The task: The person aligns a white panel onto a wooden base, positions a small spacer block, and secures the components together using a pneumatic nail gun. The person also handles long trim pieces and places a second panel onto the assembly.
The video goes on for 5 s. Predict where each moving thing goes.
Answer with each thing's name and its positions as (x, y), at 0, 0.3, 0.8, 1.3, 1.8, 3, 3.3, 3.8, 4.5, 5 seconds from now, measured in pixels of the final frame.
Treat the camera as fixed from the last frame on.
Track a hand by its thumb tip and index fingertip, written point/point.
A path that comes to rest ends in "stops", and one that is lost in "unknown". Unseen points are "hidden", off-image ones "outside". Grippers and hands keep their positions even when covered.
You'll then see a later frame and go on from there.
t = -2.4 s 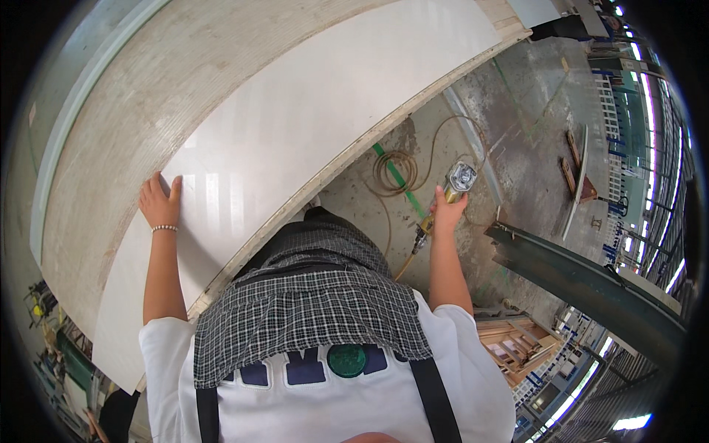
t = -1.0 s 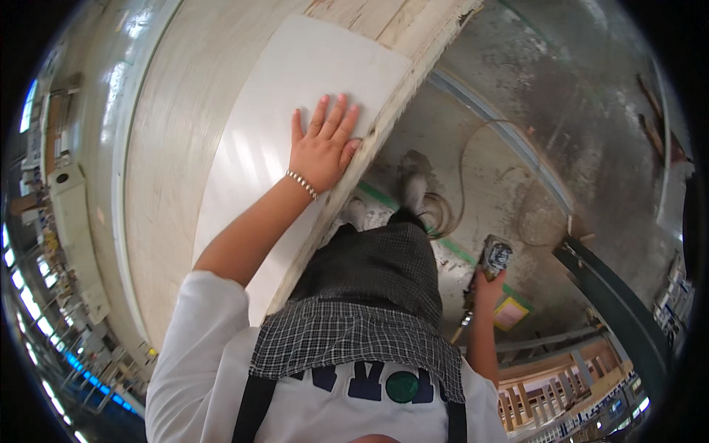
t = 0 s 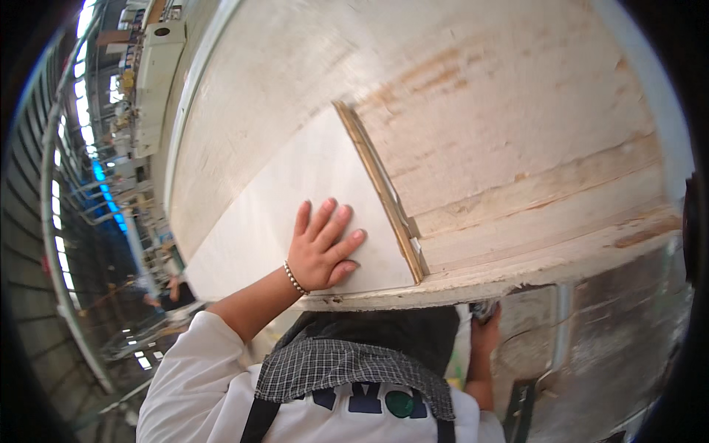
long white panel: (244, 238) (244, 238) (244, 238) (244, 238) (244, 238) (244, 238) (244, 238) (244, 238) (205, 287) (197, 287)
pneumatic nail gun: (483, 310) (495, 322) (486, 350) hidden hidden hidden hidden (195, 294) (202, 306) (203, 306)
small orange spacer block: hidden outside outside (342, 32) (237, 293) (205, 289) (199, 293) (195, 289) stops
left hand: (355, 264)/(362, 229) (280, 268)/(278, 249) (331, 111)/(344, 83) (395, 47)/(391, 23) (258, 285)/(245, 270) (218, 281)/(212, 275) (212, 284)/(208, 279) (210, 287)/(206, 284) (217, 276)/(225, 273) (210, 281)/(218, 277)
right hand: (473, 318)/(500, 303) (480, 328)/(510, 320) (470, 353)/(496, 352) (500, 274)/(510, 267) (348, 252)/(352, 242) (245, 299)/(246, 295) (229, 327)/(230, 325) (197, 303)/(197, 298) (201, 313)/(201, 301) (201, 313)/(202, 301)

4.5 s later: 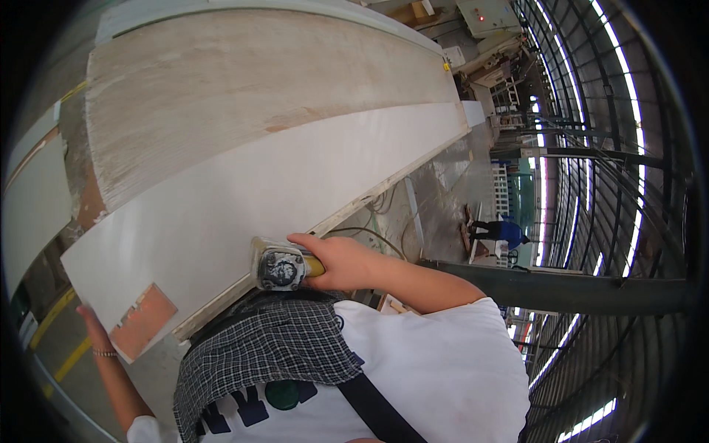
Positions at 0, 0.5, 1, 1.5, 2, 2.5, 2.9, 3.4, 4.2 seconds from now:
long white panel: (321, 166) (309, 162) (302, 143) stops
pneumatic nail gun: (282, 266) (296, 253) (272, 177) (215, 123) (206, 127) (204, 117) (180, 134) (135, 192) (128, 206)
small orange spacer block: (143, 322) (143, 322) (143, 322) (143, 322) (143, 322) (143, 322) (149, 272) (142, 273) (142, 275)
left hand: (81, 303)/(95, 290) (69, 324)/(80, 312) (74, 312)/(71, 293) (137, 306)/(135, 256) (161, 280)/(138, 246) (175, 262)/(147, 247) (179, 271)/(172, 248) (192, 258)/(178, 235) (192, 253)/(193, 251)
right hand: (311, 281)/(294, 233) (328, 268)/(306, 224) (299, 207)/(279, 185) (232, 174)/(267, 160) (222, 182)/(257, 166) (229, 148)/(233, 140) (219, 158)/(219, 149) (170, 206)/(174, 196) (171, 220)/(174, 215)

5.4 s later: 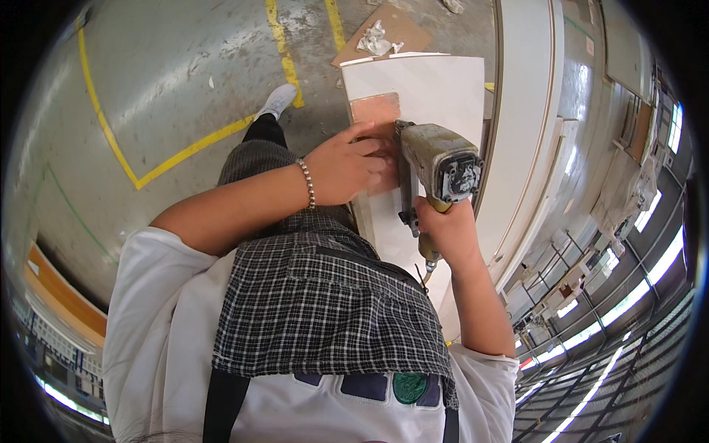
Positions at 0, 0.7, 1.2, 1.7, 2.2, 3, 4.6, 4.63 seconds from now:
pneumatic nail gun: (440, 166) (432, 213) (424, 250) (418, 281) (416, 304) (412, 325) (410, 347) (410, 348)
small orange spacer block: (379, 142) (383, 180) (387, 217) (389, 251) (393, 278) (394, 305) (397, 334) (397, 335)
left hand: (363, 183)/(364, 181) (372, 223)/(374, 221) (376, 255)/(384, 252) (380, 282)/(387, 280) (384, 306)/(390, 304) (388, 325)/(390, 324) (391, 347)/(395, 346) (392, 347)/(395, 347)
right hand: (419, 200)/(420, 208) (415, 246)/(418, 246) (413, 276)/(416, 265) (408, 302)/(411, 291) (410, 319)/(412, 317) (408, 336)/(411, 331) (405, 356)/(407, 350) (405, 356)/(407, 350)

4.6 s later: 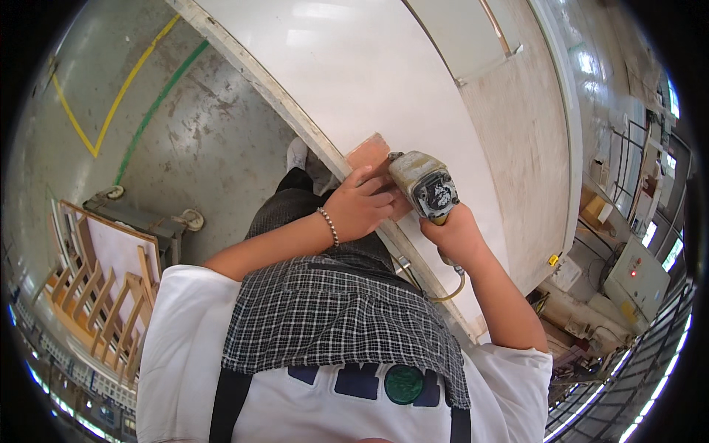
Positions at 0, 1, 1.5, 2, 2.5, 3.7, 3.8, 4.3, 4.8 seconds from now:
pneumatic nail gun: (425, 187) (461, 259) (471, 280) (479, 300) (482, 310) (486, 323) (487, 325) (500, 328) (531, 320)
small orange spacer block: (377, 168) (425, 238) (441, 260) (453, 280) (458, 292) (468, 309) (469, 311) (474, 316) (524, 284)
left hand: (382, 217)/(389, 209) (425, 273)/(429, 267) (438, 290)/(443, 284) (448, 305)/(451, 300) (455, 314)/(458, 310) (463, 326)/(467, 323) (464, 327)/(468, 323) (462, 322)/(470, 318) (520, 287)/(515, 283)
right hand: (421, 222)/(426, 205) (458, 278)/(461, 269) (465, 298)/(469, 281) (474, 309)/(477, 300) (476, 321)/(480, 308) (482, 332)/(485, 321) (482, 332)/(485, 321) (493, 333)/(498, 322) (523, 324)/(537, 322)

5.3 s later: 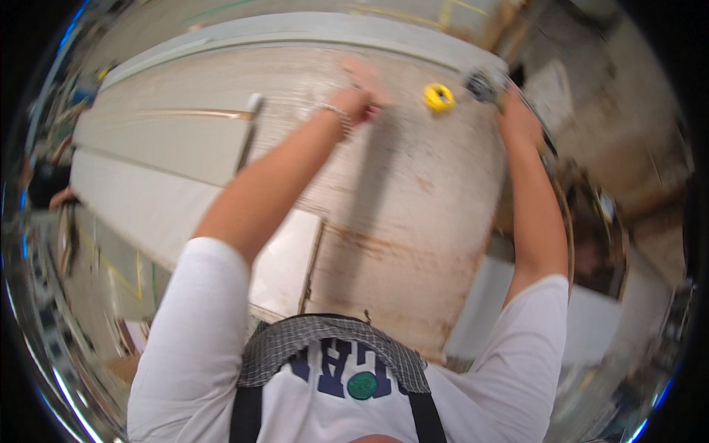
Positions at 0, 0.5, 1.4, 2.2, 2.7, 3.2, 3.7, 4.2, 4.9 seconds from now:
long white panel: (161, 216) (161, 216) (151, 220) (131, 211) (133, 224) (121, 260) (132, 307) (116, 271) (89, 234)
left hand: (373, 98)/(374, 100) (340, 196)/(342, 184) (279, 210)/(280, 206) (280, 218)/(280, 203) (135, 227)/(144, 227) (138, 244)/(149, 251) (228, 303)/(242, 314) (210, 321)/(222, 318) (134, 212)/(121, 195)
right hand: (507, 118)/(515, 95) (482, 108)/(499, 89) (301, 306)/(311, 299) (303, 306)/(313, 303) (330, 298)/(335, 293) (421, 326)/(422, 330) (518, 362)/(524, 360) (376, 360)/(363, 334) (402, 354)/(395, 321)

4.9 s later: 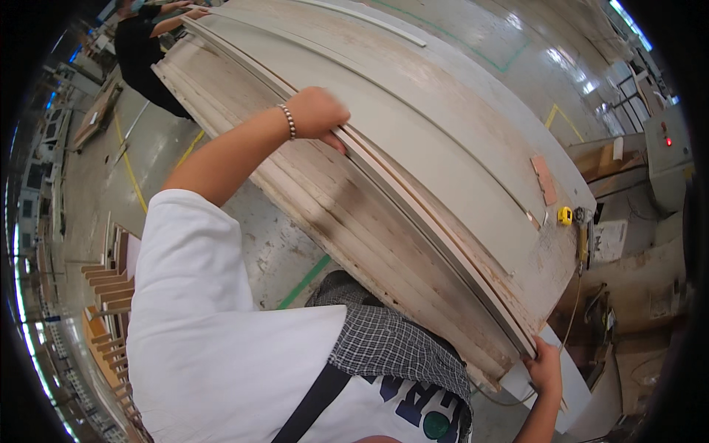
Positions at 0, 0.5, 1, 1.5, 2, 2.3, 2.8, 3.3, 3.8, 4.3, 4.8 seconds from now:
long white panel: (354, 150) (458, 241) (522, 337) (464, 277) (492, 286) (534, 343) (549, 373) (549, 374) (565, 366) (566, 375) (572, 399)
left hand: (339, 154)/(328, 123) (413, 216)/(414, 169) (508, 333)/(515, 305) (505, 339)/(503, 306) (311, 112)/(314, 96) (374, 187)/(357, 156) (530, 347)/(533, 326) (339, 181)/(343, 161) (399, 215)/(396, 203) (476, 275)/(445, 279) (524, 354)/(501, 358)
right hand: (527, 361)/(532, 339) (569, 405)/(569, 395) (576, 406)/(577, 399) (542, 364)/(548, 346) (530, 326)/(541, 321) (553, 356)/(559, 353) (541, 355)/(548, 352) (552, 338)/(554, 345) (559, 308)/(556, 320) (580, 317)/(570, 323) (568, 374)/(578, 368)

